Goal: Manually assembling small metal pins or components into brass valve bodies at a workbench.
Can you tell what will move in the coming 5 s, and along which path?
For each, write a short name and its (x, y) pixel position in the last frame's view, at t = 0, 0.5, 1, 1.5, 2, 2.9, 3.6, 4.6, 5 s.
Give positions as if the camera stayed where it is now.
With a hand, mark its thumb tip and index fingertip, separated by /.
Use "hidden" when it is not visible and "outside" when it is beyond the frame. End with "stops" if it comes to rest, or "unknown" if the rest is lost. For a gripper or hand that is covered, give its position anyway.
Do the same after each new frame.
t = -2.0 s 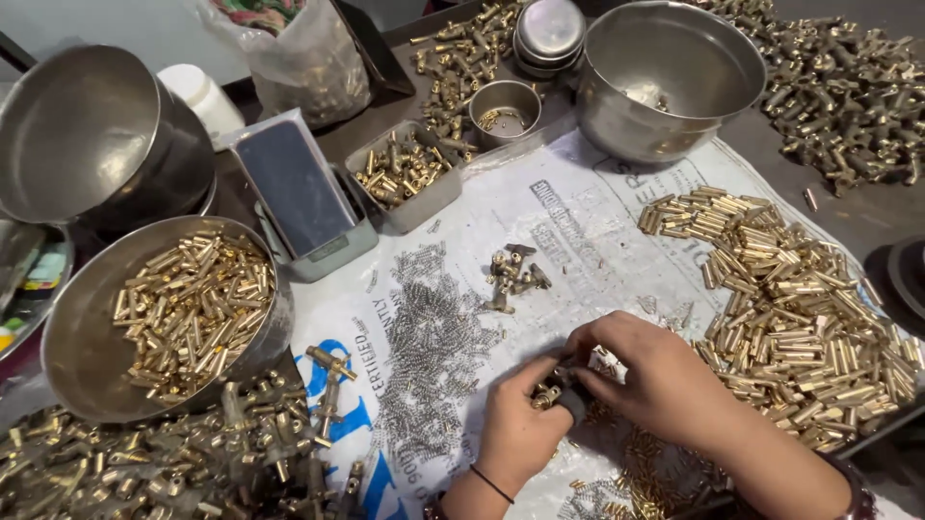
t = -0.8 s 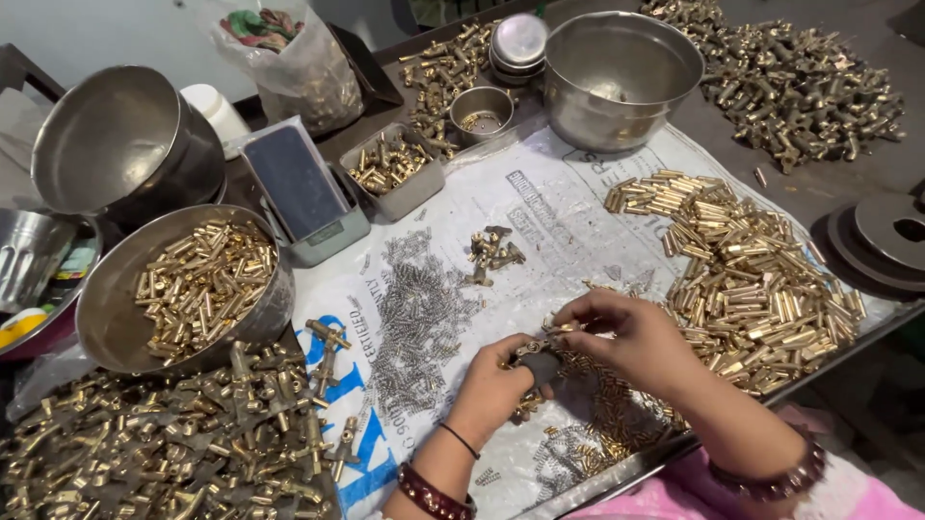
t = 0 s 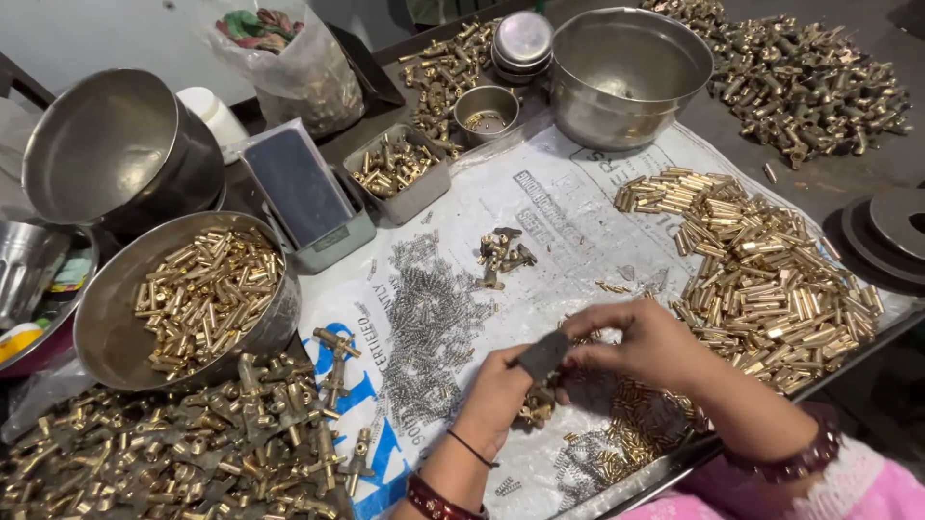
handful of brass valve bodies: (538, 396) (529, 377) (534, 377) (529, 380) (525, 384) (512, 390) (301, 377) hidden hidden
handful of brass valve bodies: hidden hidden hidden hidden hidden (513, 251) (543, 300) (544, 354) (550, 373)
left hand: (549, 350)/(566, 363) (512, 327)/(541, 349) (526, 331)/(553, 350) (512, 329)/(544, 351) (508, 341)/(527, 338) (519, 355)/(528, 342) (338, 396)/(288, 330) (543, 378)/(548, 347) (567, 385)/(574, 360)
right hand: (575, 361)/(567, 341) (576, 339)/(568, 321) (602, 316)/(595, 302) (575, 321)/(577, 308) (552, 364)/(546, 344) (524, 286)/(508, 251) (551, 313)/(540, 279) (584, 345)/(572, 328) (582, 347)/(572, 332)

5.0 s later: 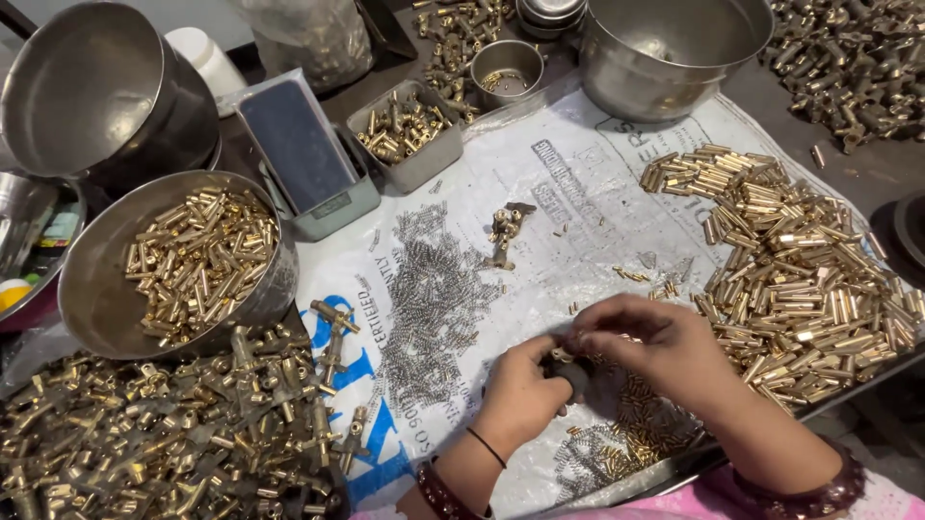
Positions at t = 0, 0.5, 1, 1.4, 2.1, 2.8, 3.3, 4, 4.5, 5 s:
handful of brass valve bodies: (558, 360) (546, 346) (531, 337) (551, 338) (518, 351) (522, 354) (529, 354) (533, 357) (522, 347) (543, 349)
brass valve body: hidden hidden hidden hidden hidden hidden (501, 256) (513, 302) stops
brass valve body: hidden hidden hidden hidden hidden hidden (515, 217) (552, 303) (541, 299) (541, 299)
left hand: (575, 375)/(584, 348) (571, 361)/(580, 341) (559, 342)/(564, 328) (552, 363)/(556, 330) (520, 311)/(545, 338) (508, 310)/(529, 343) (516, 317)/(540, 338) (547, 364)/(570, 343) (546, 355)/(552, 342) (545, 370)/(552, 329)
right hand: (596, 337)/(585, 321) (689, 224)/(697, 213) (697, 237)/(701, 225) (582, 314)/(569, 300) (563, 409)/(545, 386) (547, 346)/(541, 332) (546, 341)/(546, 326) (581, 316)/(557, 277) (577, 341)/(568, 321) (583, 370)/(584, 347)

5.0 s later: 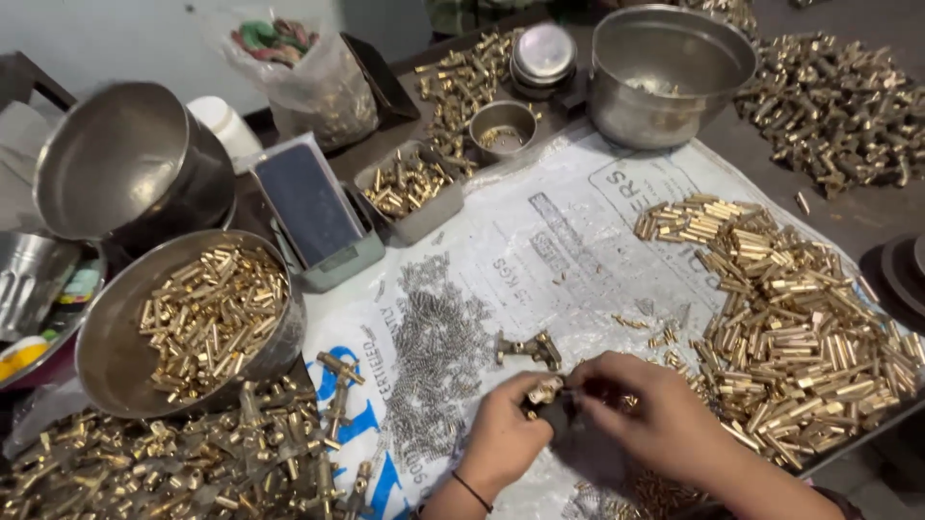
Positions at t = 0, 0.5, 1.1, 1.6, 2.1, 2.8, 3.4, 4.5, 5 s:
handful of brass valve bodies: (542, 394) (535, 397) (530, 388) (546, 393) (528, 408) (510, 403) (512, 409) (519, 408) (514, 401)
left hand: (545, 416)/(550, 373) (561, 415)/(567, 391) (556, 396)/(561, 378) (553, 415)/(560, 377) (537, 386)/(555, 404) (497, 346)/(527, 373) (505, 353)/(526, 383) (513, 353)/(554, 376) (512, 355)/(539, 378)
right hand: (582, 416)/(582, 392) (596, 359)/(587, 342) (685, 353)/(687, 335) (570, 369)/(557, 367) (567, 380)/(557, 361) (537, 385)/(537, 371) (532, 393)/(533, 381) (530, 367)/(520, 336) (541, 359)/(529, 319)

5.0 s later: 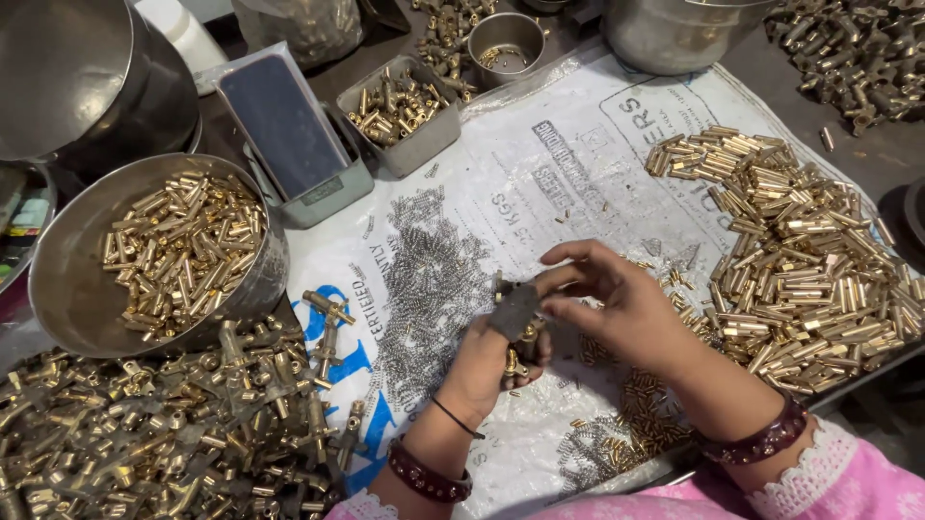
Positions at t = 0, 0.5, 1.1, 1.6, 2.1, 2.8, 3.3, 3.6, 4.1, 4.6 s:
handful of brass valve bodies: (522, 350) (515, 345) (523, 353) (522, 355) (528, 372) (520, 347) (541, 352) (537, 337) (535, 336) (544, 342)
brass valve body: (546, 287) (546, 287) (546, 287) (546, 287) (552, 292) (511, 318) (543, 348) (542, 324) (540, 325) (552, 336)
left hand: (522, 301)/(549, 327) (499, 290)/(536, 326) (515, 311)/(535, 326) (515, 312)/(541, 323) (538, 341)/(565, 354) (530, 331)/(548, 310) (563, 373)/(565, 344) (557, 345)/(567, 323) (554, 342)/(566, 328) (566, 356)/(565, 340)
right hand: (554, 307)/(544, 264) (568, 334)/(560, 320) (556, 335)/(556, 320) (551, 338)/(552, 323) (553, 292)/(548, 275) (578, 389)/(572, 367) (569, 350)/(567, 335) (632, 250)/(632, 228) (670, 219)/(658, 207) (570, 317)/(558, 318)

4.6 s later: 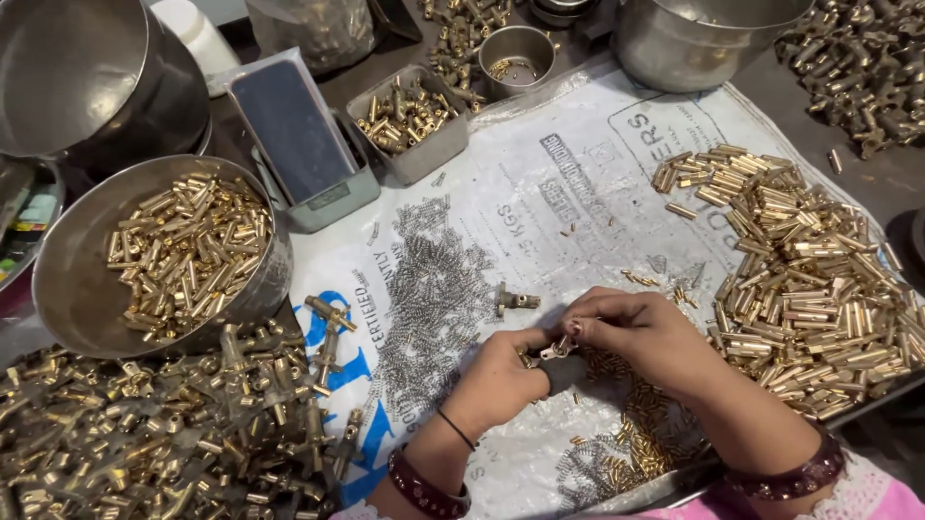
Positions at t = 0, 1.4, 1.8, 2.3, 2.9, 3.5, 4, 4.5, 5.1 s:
handful of brass valve bodies: (549, 354) (517, 363) (520, 382) (517, 378) (518, 366) (533, 351) (528, 341) (531, 347) (527, 352)
brass valve body: (515, 300) (515, 300) (515, 300) (539, 299) (524, 321) (542, 345) (535, 326) (544, 338) (538, 340)
left hand: (571, 370)/(571, 352) (512, 313)/(537, 326) (533, 330)/(560, 346) (538, 334)/(556, 313) (537, 332)/(547, 314) (561, 367)/(568, 338) (540, 350)/(546, 321) (555, 364)/(564, 334) (548, 375)/(561, 360)
right hand: (577, 330)/(564, 331) (542, 335)/(542, 321) (564, 298)/(562, 294) (572, 288)/(559, 276) (611, 365)/(582, 340) (577, 350)/(575, 334) (683, 217)/(688, 200) (577, 327)/(565, 322) (569, 343)/(553, 330)

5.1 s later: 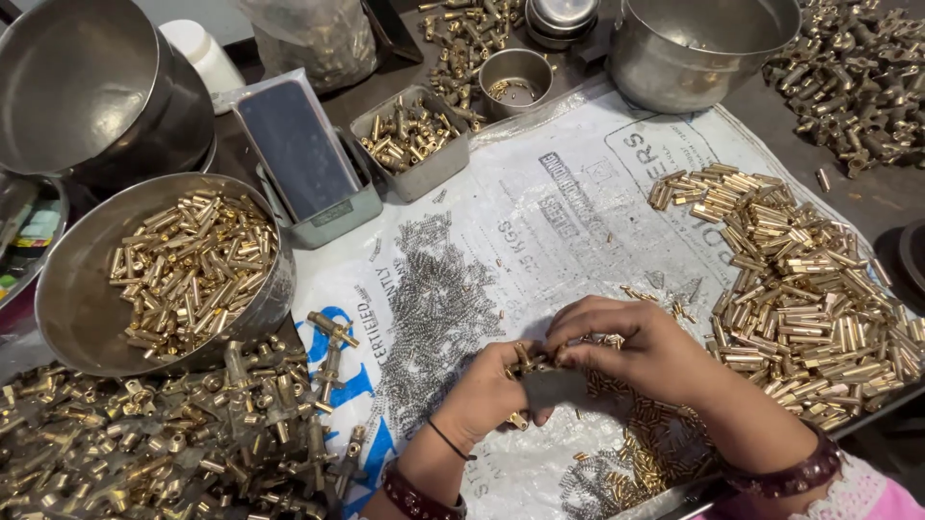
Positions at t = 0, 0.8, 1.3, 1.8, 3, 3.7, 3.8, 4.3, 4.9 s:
steel bowl: (698, 45) (698, 45) (698, 45) (698, 45) (698, 45) (698, 45) (698, 45) (703, 101) (669, 174)
handful of brass valve bodies: (528, 370) (518, 377) (529, 392) (525, 384) (500, 361) hidden hidden hidden hidden
batch of brass valve bodies: hidden hidden hidden hidden hidden hidden hidden (662, 137) (633, 317)
left hand: (549, 392)/(561, 377) (516, 319)/(542, 347) (530, 351)/(546, 343) (528, 351)/(548, 344) (511, 369)/(521, 351) (390, 408)/(389, 347) (489, 375)/(487, 333) (546, 237)/(536, 211) (514, 228)/(534, 204)
right hand: (570, 359)/(553, 347) (571, 355)/(553, 331) (601, 312)/(594, 291) (576, 336)/(561, 319) (569, 377)/(568, 358) (629, 198)/(640, 146) (654, 130)/(677, 59) (689, 211)/(712, 141) (743, 191)/(740, 175)

